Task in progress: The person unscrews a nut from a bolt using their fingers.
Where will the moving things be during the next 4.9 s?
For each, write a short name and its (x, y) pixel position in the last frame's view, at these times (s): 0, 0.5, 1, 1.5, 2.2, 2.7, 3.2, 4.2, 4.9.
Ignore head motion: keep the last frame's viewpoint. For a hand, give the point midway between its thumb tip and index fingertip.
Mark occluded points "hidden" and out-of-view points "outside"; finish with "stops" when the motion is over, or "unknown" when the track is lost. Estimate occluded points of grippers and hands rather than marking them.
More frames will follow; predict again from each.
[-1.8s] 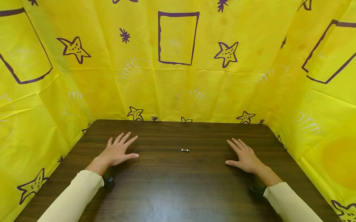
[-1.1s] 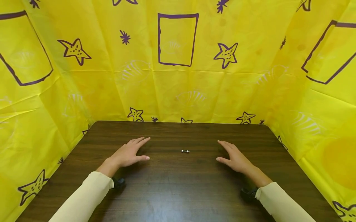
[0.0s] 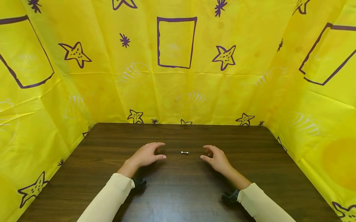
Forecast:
small silver bolt with nut: (185, 152) (185, 152) (185, 152) (185, 152) (185, 153) (185, 152) (185, 146) (183, 137) (186, 136)
left hand: (163, 152) (170, 153) (176, 154) (179, 154) (181, 154) (181, 154) (180, 147) (179, 137) (180, 137)
right hand: (201, 153) (194, 152) (190, 153) (186, 154) (186, 155) (186, 154) (186, 148) (184, 138) (188, 135)

